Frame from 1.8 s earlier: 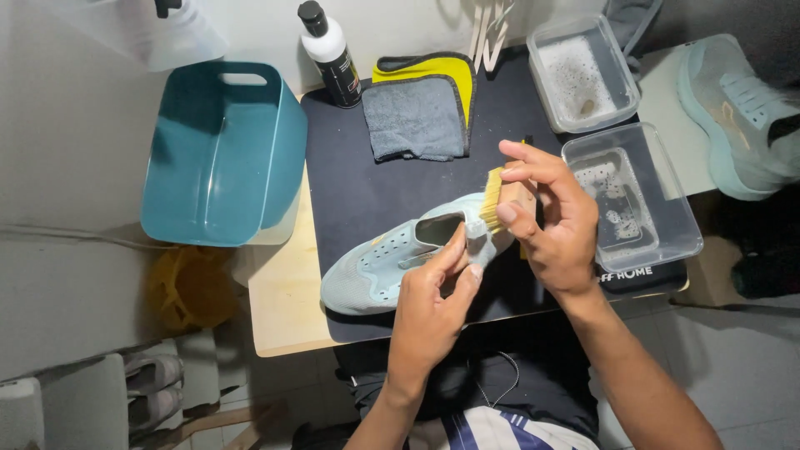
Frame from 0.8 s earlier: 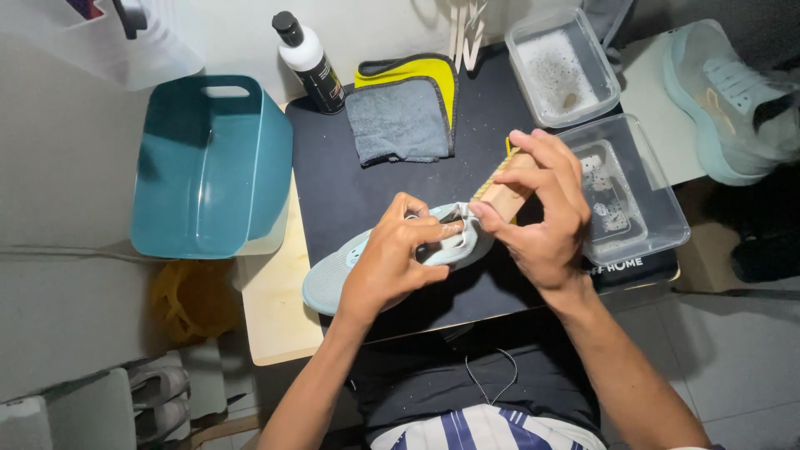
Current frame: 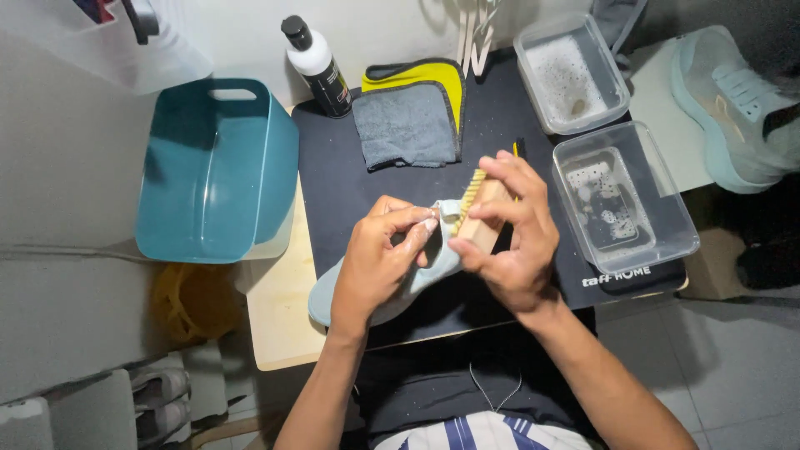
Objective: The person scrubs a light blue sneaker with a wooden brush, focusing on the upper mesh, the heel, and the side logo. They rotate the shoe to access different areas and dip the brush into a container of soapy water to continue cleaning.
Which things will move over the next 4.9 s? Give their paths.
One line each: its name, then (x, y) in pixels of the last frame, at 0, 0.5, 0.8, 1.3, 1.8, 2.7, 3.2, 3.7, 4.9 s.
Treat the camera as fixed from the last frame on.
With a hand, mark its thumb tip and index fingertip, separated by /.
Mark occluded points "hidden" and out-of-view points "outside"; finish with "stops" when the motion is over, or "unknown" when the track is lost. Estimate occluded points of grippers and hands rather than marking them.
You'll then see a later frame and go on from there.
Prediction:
light blue sneaker: (400, 269) (401, 251) (417, 261) (387, 240) (385, 252) (385, 262) (387, 252) (417, 278) (428, 277)
wooden brush with yellow bristles: (480, 212) (499, 196) (502, 200) (469, 194) (442, 206) (438, 205) (421, 264) (496, 197) (452, 282)
left hand: (435, 227)/(440, 211) (432, 285)/(430, 249) (422, 255)/(412, 231) (370, 310)/(313, 232) (375, 314)/(308, 290) (378, 320)/(323, 299) (367, 318)/(322, 298) (391, 322)/(340, 301) (457, 283)/(440, 265)
right hand: (447, 238)/(474, 211) (483, 208)/(507, 188) (484, 212)/(508, 189) (444, 203)/(467, 183) (420, 217)/(442, 197) (414, 211)/(439, 194) (402, 290)/(415, 268) (484, 193)/(497, 178) (419, 328)/(422, 305)

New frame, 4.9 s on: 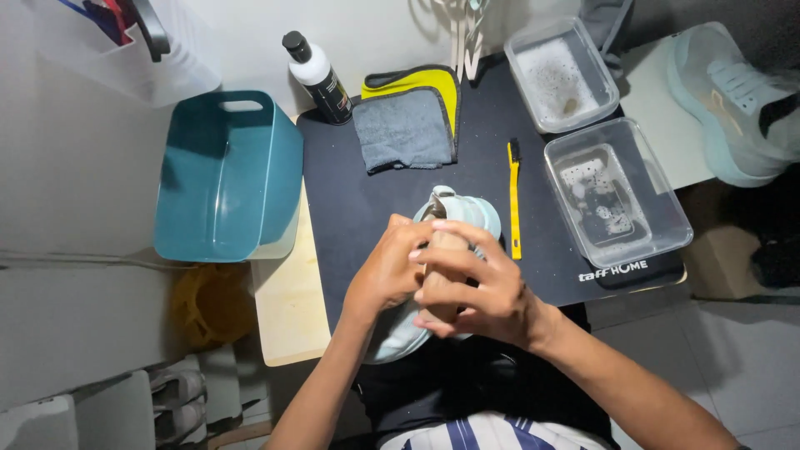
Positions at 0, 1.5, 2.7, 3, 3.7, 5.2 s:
light blue sneaker: (425, 275) (398, 277) (399, 278) (405, 264) (404, 278) (416, 249)
wooden brush with yellow bristles: (442, 275) (443, 206) (427, 194) (395, 303) (466, 146) (501, 232)
left hand: (453, 280)/(436, 262) (422, 257)/(419, 248) (413, 249)/(423, 222) (404, 235)/(427, 222) (397, 230)/(421, 228) (432, 232)/(405, 220)
right hand: (413, 320)/(414, 297) (414, 237)/(429, 203) (401, 218)/(413, 189) (380, 336)/(366, 319) (444, 152)/(466, 131) (528, 231)/(516, 214)

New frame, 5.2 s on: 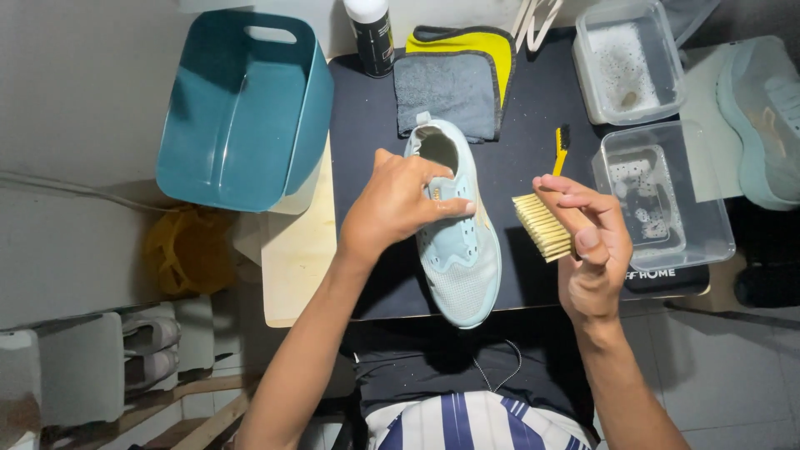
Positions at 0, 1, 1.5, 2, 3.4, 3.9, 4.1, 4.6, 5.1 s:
light blue sneaker: (452, 228) (449, 226) (443, 234) (451, 229) (448, 215) (436, 206) stops
wooden brush with yellow bristles: (554, 222) (586, 248) (538, 243) (748, 235) (524, 188) (450, 229) (468, 195) (475, 183) (520, 203)
left hand: (475, 212)/(443, 195) (446, 280)/(454, 306) (442, 261)/(464, 242) (471, 257)/(504, 240) (432, 249)/(456, 204) (417, 243)/(454, 206) (407, 244)/(451, 212) (402, 235)/(442, 200) (408, 249)/(435, 207)
right hand: (590, 226)/(570, 206) (615, 269)/(609, 233) (557, 251)/(544, 226) outside/(767, 212) (528, 216)/(541, 175) (460, 254)/(466, 223) (477, 214)/(484, 186) (475, 206)/(488, 181) (537, 221)/(539, 163)

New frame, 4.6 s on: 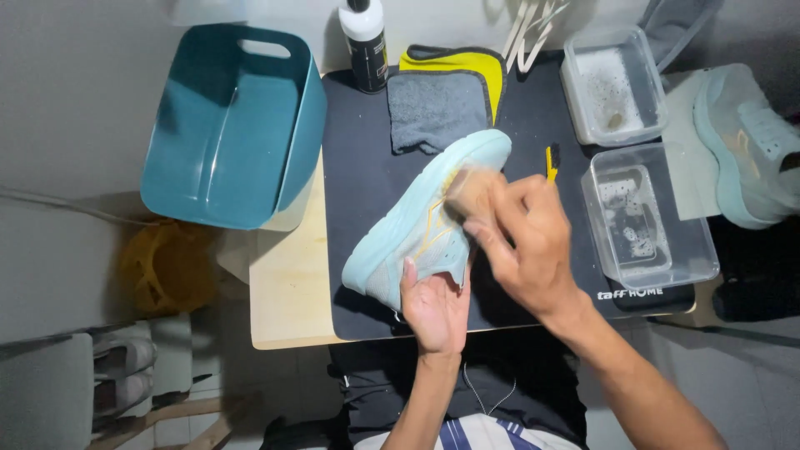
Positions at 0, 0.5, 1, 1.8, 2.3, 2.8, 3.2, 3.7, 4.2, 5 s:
wooden brush with yellow bristles: (471, 195) (516, 216) (436, 271) (611, 193) (638, 206) (681, 205) (490, 226) (456, 264) (487, 224) (500, 210)
left hand: (396, 248)/(436, 213) (403, 262)/(429, 220) (414, 267)/(452, 252) (392, 276)/(411, 228) (397, 274)/(418, 225) (398, 272)/(422, 223) (400, 273)/(430, 228) (403, 268)/(461, 231) (389, 258)/(446, 232) (393, 256)/(446, 288)
right hand: (472, 219)/(484, 193) (535, 234)/(534, 176) (412, 324)/(409, 299) (624, 187)/(627, 162) (630, 214)/(654, 194) (684, 210)/(722, 190) (512, 239)/(483, 223) (433, 307)/(435, 286) (470, 233)/(473, 221) (479, 209)/(490, 202)

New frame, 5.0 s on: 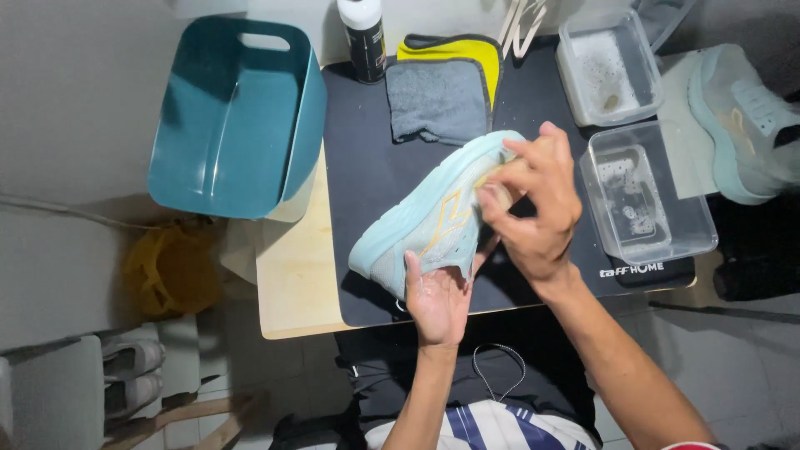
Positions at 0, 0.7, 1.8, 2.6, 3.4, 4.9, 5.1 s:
light blue sneaker: (434, 216) (428, 215) (432, 207) (435, 198) (428, 192) (446, 216) (449, 211)
wooden brush with yellow bristles: (502, 188) (472, 203) (454, 256) (441, 270) (508, 168) (538, 173) (541, 171)
left hand: (399, 240)/(452, 269) (394, 244)/(443, 206) (396, 253)/(442, 249) (373, 227)/(443, 233) (457, 230)/(451, 261) (455, 264)/(472, 277) (413, 224)/(476, 237)
right hand: (482, 187)/(492, 180) (446, 218)/(453, 210) (423, 302)/(427, 290) (419, 328)/(422, 321) (483, 176)/(502, 163) (516, 164)/(530, 159) (520, 168)/(535, 164)

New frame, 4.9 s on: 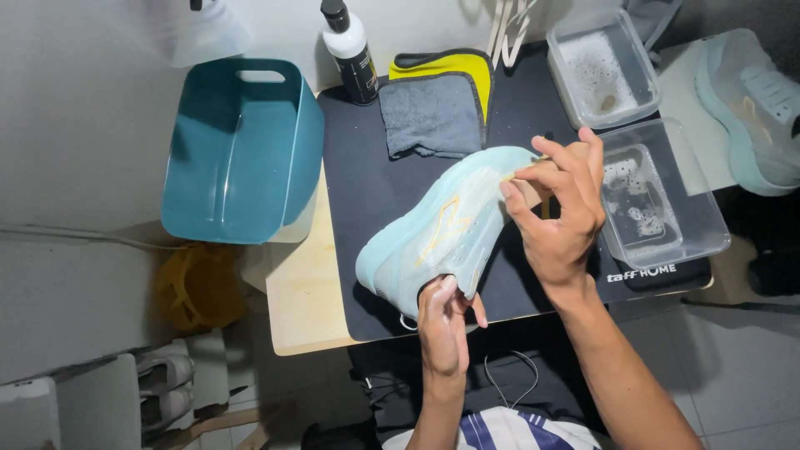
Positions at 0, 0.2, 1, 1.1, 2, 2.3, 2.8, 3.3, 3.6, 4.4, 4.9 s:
light blue sneaker: (444, 231) (442, 229) (449, 231) (446, 238) (438, 222) (442, 219) (439, 218) (435, 212) (438, 208) (450, 207) (443, 208)
wooden brush with yellow bristles: (528, 188) (530, 185) (464, 254) (506, 216) (484, 220) (502, 218) (489, 216) (500, 191) (504, 188) (466, 250) (488, 221)
left hand: (456, 278)/(473, 291) (407, 244)/(470, 253) (429, 262)/(464, 260) (432, 263)/(468, 245) (445, 239)/(476, 239) (430, 233)/(454, 215) (412, 231)/(464, 224) (423, 230)/(450, 195) (448, 234)/(448, 237) (431, 223)/(444, 233) (425, 221)/(439, 226)
right hand: (505, 179)/(519, 174) (510, 183)/(524, 179) (443, 297)/(450, 273) (480, 221)/(494, 210) (451, 227)/(467, 219) (470, 228)/(481, 223) (461, 220)/(471, 213) (473, 190)/(485, 184) (483, 200)/(492, 173) (441, 296)/(469, 267) (470, 252)/(497, 227)

